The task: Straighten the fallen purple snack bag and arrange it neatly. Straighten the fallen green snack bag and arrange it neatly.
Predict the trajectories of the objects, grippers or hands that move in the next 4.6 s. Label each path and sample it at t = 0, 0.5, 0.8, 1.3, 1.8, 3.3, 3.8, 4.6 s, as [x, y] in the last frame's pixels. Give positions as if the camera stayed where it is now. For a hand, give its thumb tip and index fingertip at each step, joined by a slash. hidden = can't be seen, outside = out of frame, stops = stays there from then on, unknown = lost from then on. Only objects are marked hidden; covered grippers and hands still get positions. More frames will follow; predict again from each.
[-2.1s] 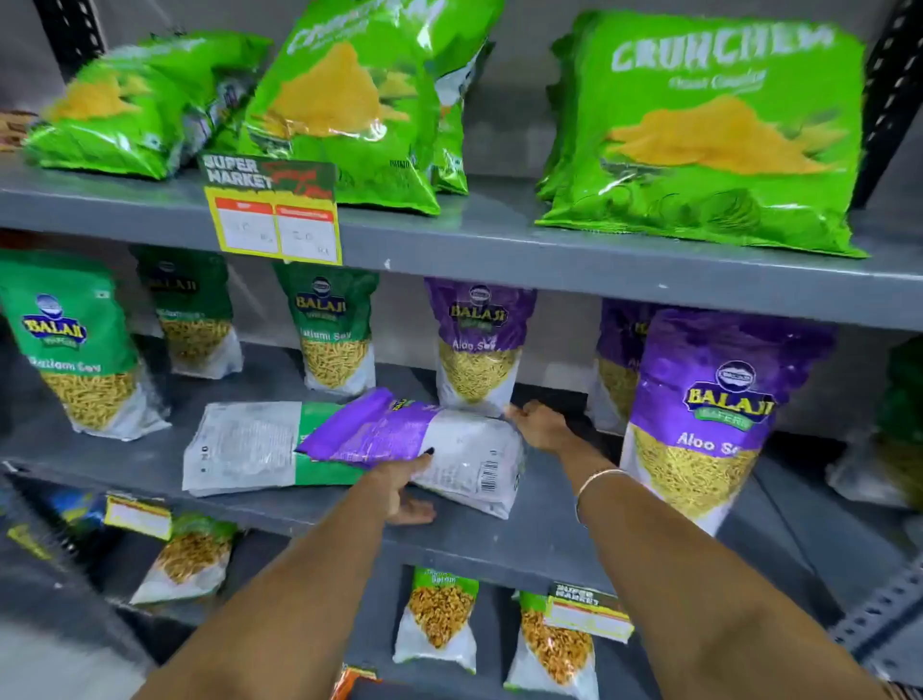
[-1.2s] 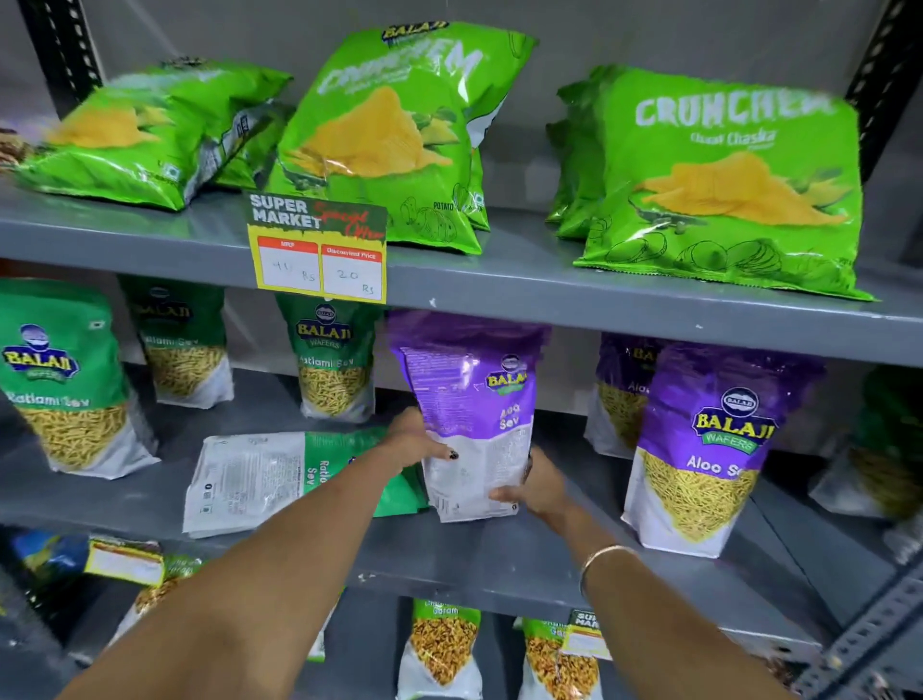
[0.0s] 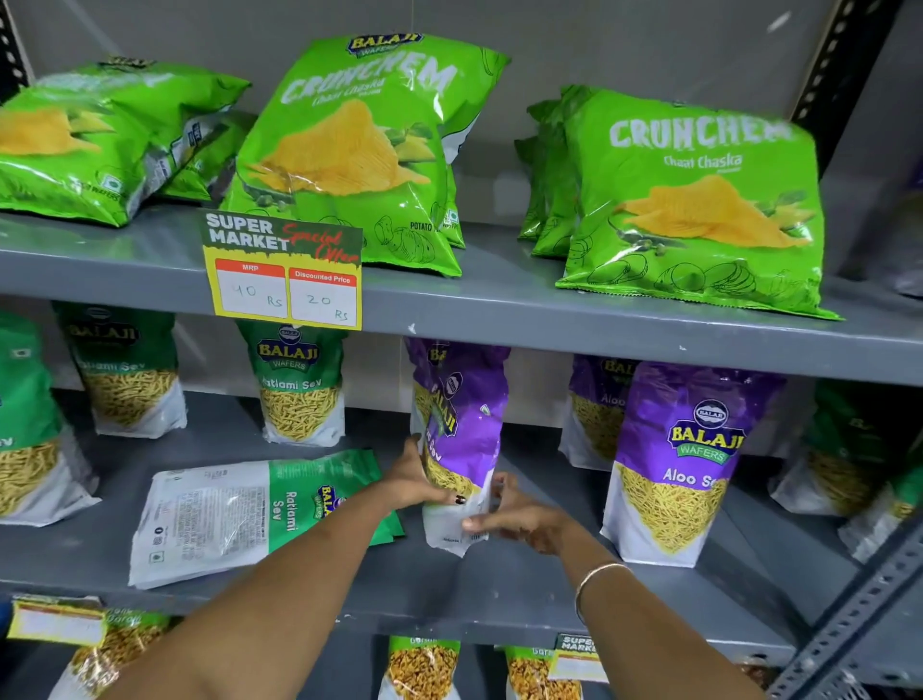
green Balaji Ratlami Sev bag: [260, 512] [260, 512] [260, 512] [259, 515] [218, 514] [193, 418] [214, 425] [240, 418]
left hand: [456, 501]/[421, 443] [431, 486]/[411, 447] [435, 488]/[416, 456] [324, 452]/[314, 434] [226, 478]/[221, 464] [182, 469]/[199, 467] [228, 491]/[229, 432] [218, 481]/[214, 458]
right hand: [461, 536]/[478, 489] [491, 505]/[492, 474] [483, 508]/[484, 471] [477, 519]/[482, 520] [284, 511]/[283, 521] [261, 426]/[285, 453] [265, 449]/[265, 452] [274, 481]/[295, 476]

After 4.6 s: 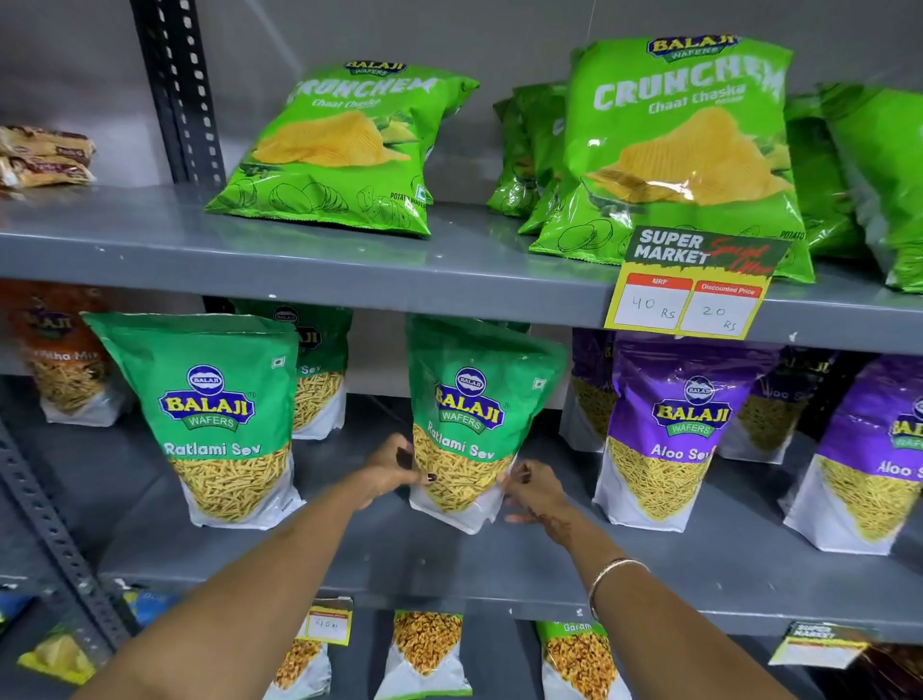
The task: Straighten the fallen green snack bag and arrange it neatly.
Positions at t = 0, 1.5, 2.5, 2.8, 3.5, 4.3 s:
green Balaji Ratlami Sev bag: [473, 421] [467, 419] [467, 419] [467, 419] [469, 432] [466, 458]
green Balaji Ratlami Sev bag: [212, 419] [233, 433] [211, 453] [195, 460] stops
left hand: [427, 482]/[412, 459] [187, 530]/[187, 503] [153, 576]/[150, 577] [289, 586]/[272, 604] [437, 513]/[411, 477] [439, 549]/[408, 501]
right hand: [489, 481]/[502, 475] [224, 522]/[283, 489] [253, 542]/[315, 506] [426, 529]/[453, 518] [481, 520]/[495, 480] [484, 555]/[498, 507]

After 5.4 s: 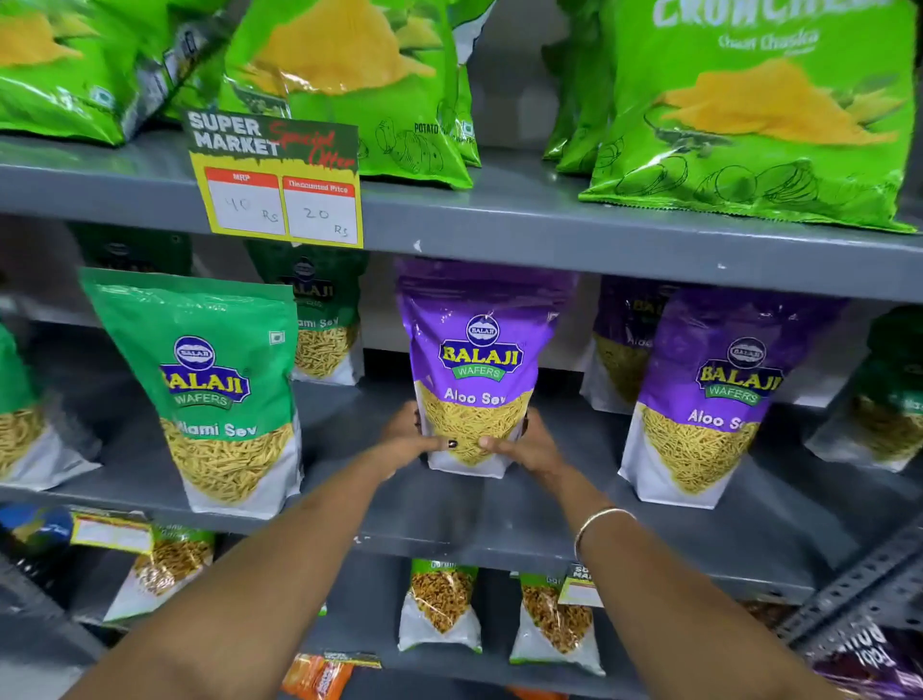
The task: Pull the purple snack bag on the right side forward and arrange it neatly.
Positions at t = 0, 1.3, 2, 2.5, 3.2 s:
purple Balaji Aloo Sev bag: [476, 375] [469, 421] [456, 420] stops
purple Balaji Aloo Sev bag: [717, 397] [717, 397] [703, 399] [722, 434] [737, 450]
left hand: [450, 451]/[434, 418] [442, 533]/[404, 495] [686, 482]/[629, 451] [681, 517]/[651, 488] [697, 529]/[631, 478]
right hand: [482, 454]/[494, 423] [485, 509]/[527, 463] [718, 482]/[730, 449] [729, 530]/[744, 491] [743, 534]/[777, 485]

